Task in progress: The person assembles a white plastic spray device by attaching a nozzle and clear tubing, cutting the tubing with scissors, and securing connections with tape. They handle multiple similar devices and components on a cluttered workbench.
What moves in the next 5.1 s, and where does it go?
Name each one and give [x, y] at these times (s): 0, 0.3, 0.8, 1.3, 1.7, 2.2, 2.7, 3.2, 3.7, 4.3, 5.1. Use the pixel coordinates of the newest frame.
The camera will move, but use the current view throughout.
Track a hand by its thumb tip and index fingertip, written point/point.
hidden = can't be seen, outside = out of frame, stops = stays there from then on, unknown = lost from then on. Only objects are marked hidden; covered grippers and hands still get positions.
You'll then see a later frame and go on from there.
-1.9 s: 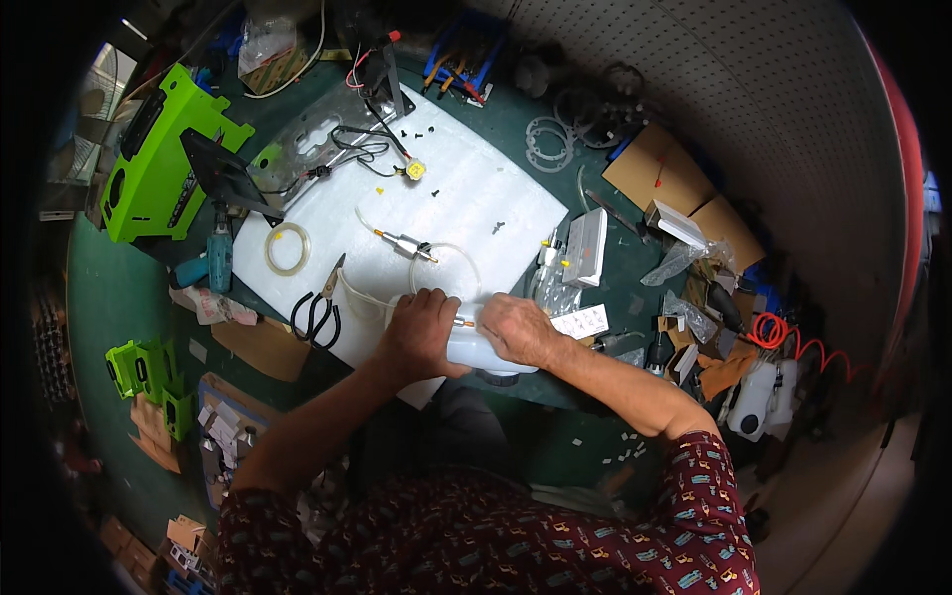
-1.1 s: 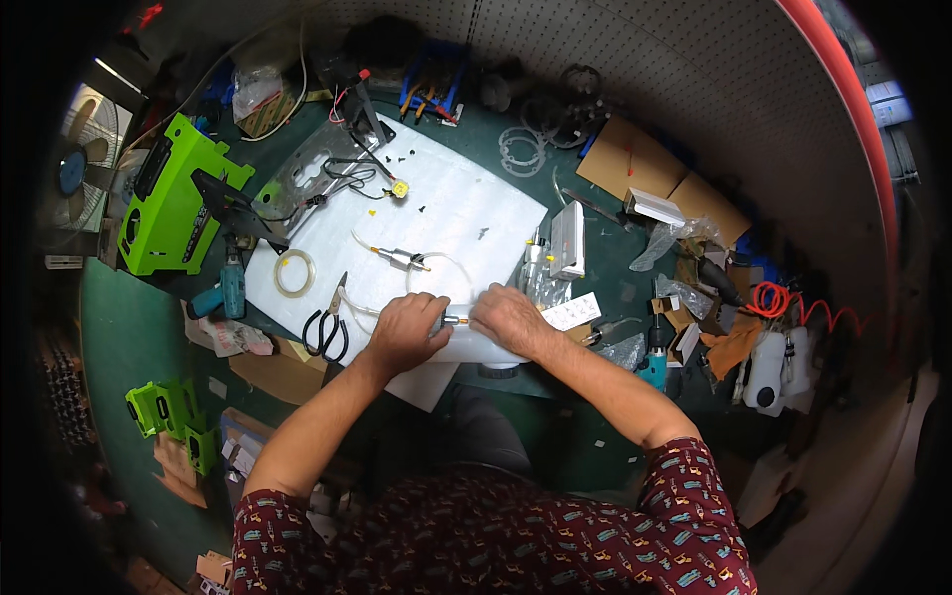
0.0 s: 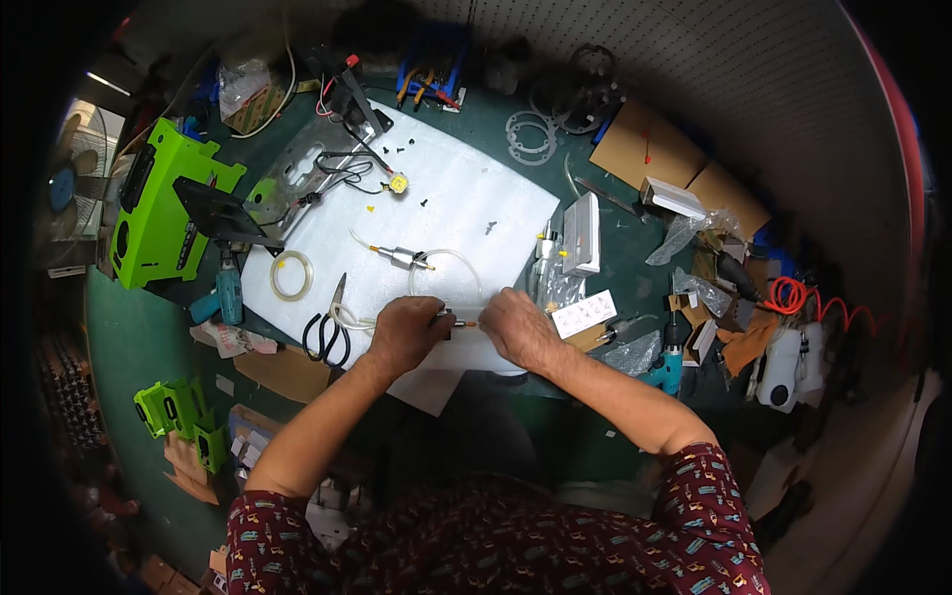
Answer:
white plastic tank with attached pump and tubing: [464, 345] [463, 354] [458, 345] [451, 351] [454, 340] [467, 331] [503, 304] [479, 280] [485, 291] stops
silver cylindrical pump with short clear tube: [403, 259] [403, 259] [403, 259] [403, 259] [403, 259] [403, 259] [415, 256] [386, 325] [433, 364] [472, 382] [583, 433]
black-handled scissors: [330, 324] [330, 324] [330, 324] [330, 324] [330, 324] [330, 324] [330, 324] [330, 324] [340, 319] [398, 383] [495, 423]
left hand: [446, 322]/[438, 314] [448, 325]/[442, 315] [427, 337]/[426, 298] [427, 343]/[438, 304] [408, 347]/[400, 317] [382, 342]/[380, 335] [408, 268]/[417, 247] [385, 317]/[401, 323] [342, 340]/[327, 317] [400, 421]/[407, 361] [479, 457]/[499, 400]
right hand: [486, 326]/[487, 325] [482, 331]/[486, 332] [483, 326]/[491, 324] [484, 330]/[489, 331] [479, 332]/[490, 305] [474, 362]/[472, 295] [491, 314]/[558, 273] [449, 316]/[468, 255] [425, 367]/[429, 348] [472, 373]/[468, 348] [554, 413]/[558, 382]

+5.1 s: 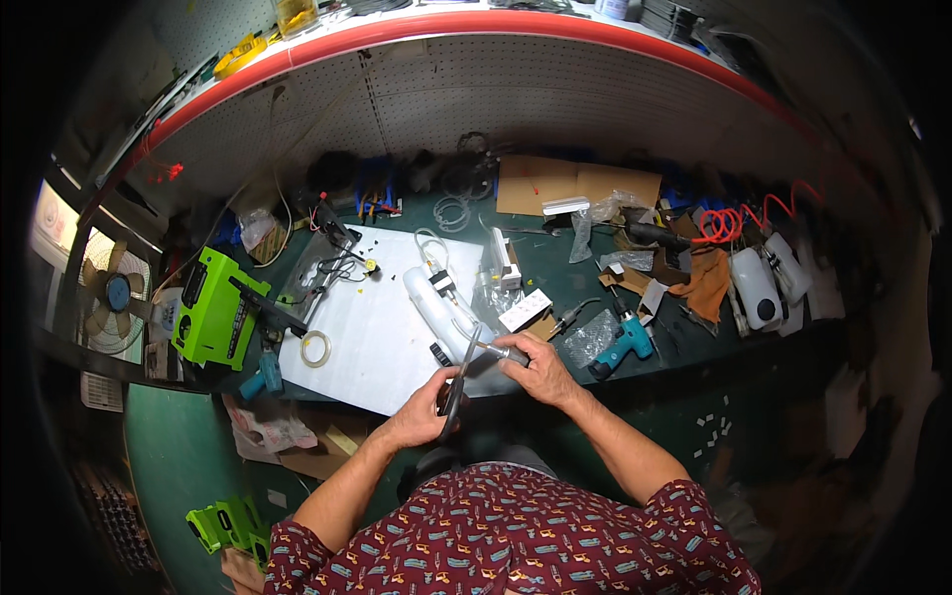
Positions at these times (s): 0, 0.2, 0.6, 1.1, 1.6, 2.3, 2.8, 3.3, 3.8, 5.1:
silver cylindrical pump with short clear tube: [510, 354] [524, 355] [546, 362] [560, 361] [538, 351] [539, 345] [554, 347] [560, 349] [568, 326] [603, 345]
black-handled scissors: [458, 382] [469, 383] [490, 391] [488, 407] [506, 379] [505, 371] [498, 373] [498, 367] [516, 375] [549, 337]
left hand: [461, 421]/[464, 374] [472, 419]/[475, 371] [491, 426]/[498, 379] [501, 422]/[510, 386] [513, 401]/[512, 366] [510, 391]/[509, 355] [506, 389]/[511, 353] [501, 385]/[508, 351] [521, 387]/[550, 356] [521, 397]/[526, 322]
right hand: [503, 366]/[499, 344] [513, 365]/[509, 343] [529, 370]/[527, 345] [540, 372]/[537, 354] [520, 351]/[520, 338] [524, 342]/[524, 331] [538, 353]/[534, 335] [546, 356]/[542, 333] [557, 337]/[536, 313] [567, 331]/[566, 307]

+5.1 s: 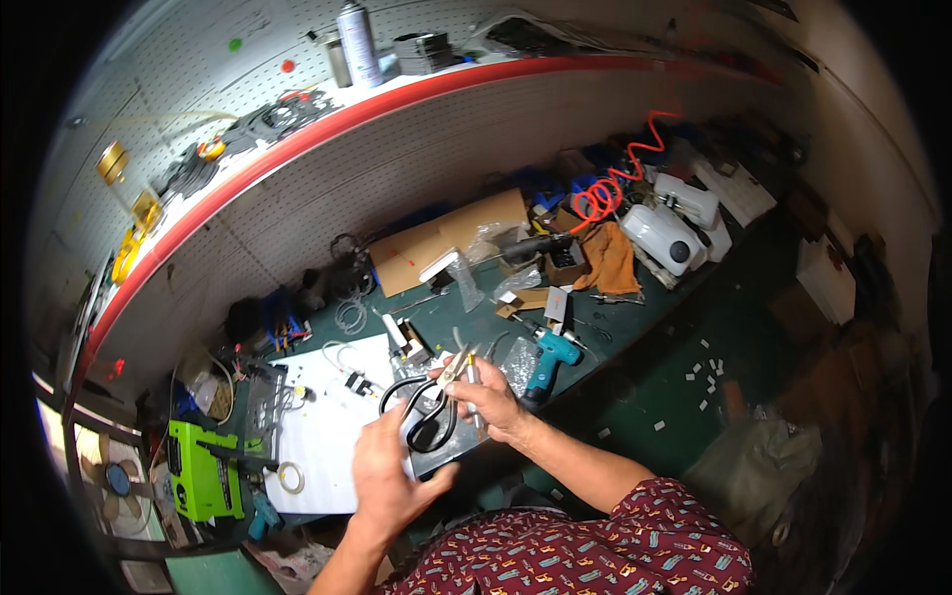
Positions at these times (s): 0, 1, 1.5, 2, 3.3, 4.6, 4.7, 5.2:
silver cylindrical pump with short clear tube: [474, 390] [488, 391] [491, 373] hidden [488, 399] [497, 411] [507, 380] [556, 369]
black-handled scissors: [431, 402] [450, 421] [462, 410] [500, 372] [468, 442] [365, 458] [336, 463] [321, 419]
left hand: [432, 461]/[393, 401] [447, 458]/[457, 424] [440, 439]/[468, 404] [477, 382]/[504, 357] [448, 453]/[462, 452] [349, 459]/[355, 474] [328, 473]/[335, 488] [360, 373]/[359, 368]
right hand: [449, 388]/[444, 366] [470, 378]/[476, 376] [488, 352]/[486, 353] [500, 363]/[489, 358] [471, 386]/[477, 382] [469, 397]/[481, 400] [481, 371]/[496, 372] [491, 342]/[505, 339]

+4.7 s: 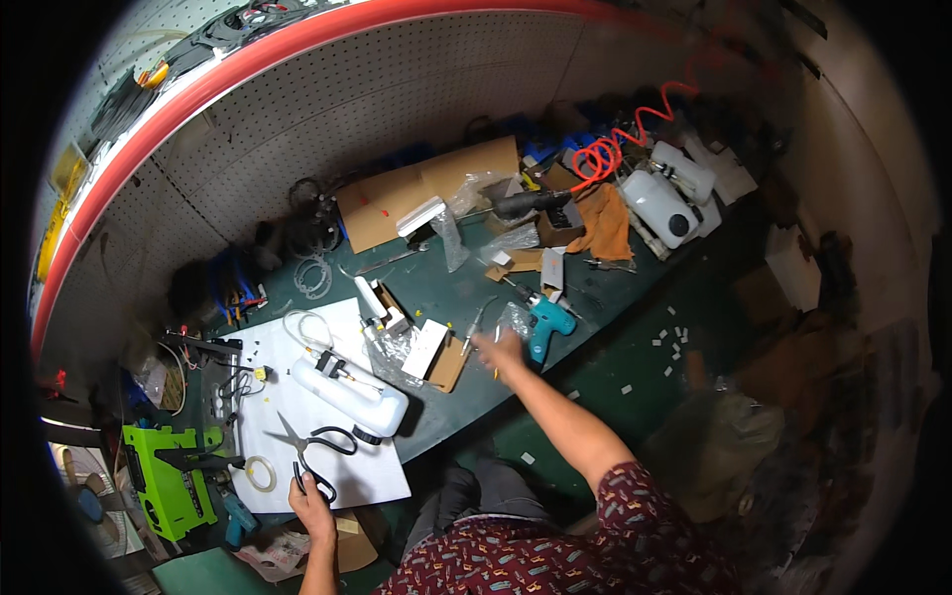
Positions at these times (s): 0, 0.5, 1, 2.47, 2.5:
white plastic tank with attached pump and tubing: [348, 396] [360, 395] [351, 403] [376, 327] [376, 327]
silver cylindrical pump with short clear tube: [497, 351] [549, 339] [595, 328] [648, 243] [650, 242]
black-handled scissors: [309, 451] [288, 400] stops
silver cylindrical pump with curved clear tube: [472, 333] [476, 323] [586, 321] [637, 224] [638, 223]
left hand: [307, 469]/[316, 485] [332, 346]/[330, 339] [364, 343]/[337, 329] [577, 334]/[572, 333] [578, 330]/[573, 329]
right hand: [469, 340]/[484, 341] [481, 308]/[494, 305] [583, 307]/[588, 310] [643, 225]/[637, 227] [645, 224]/[639, 226]

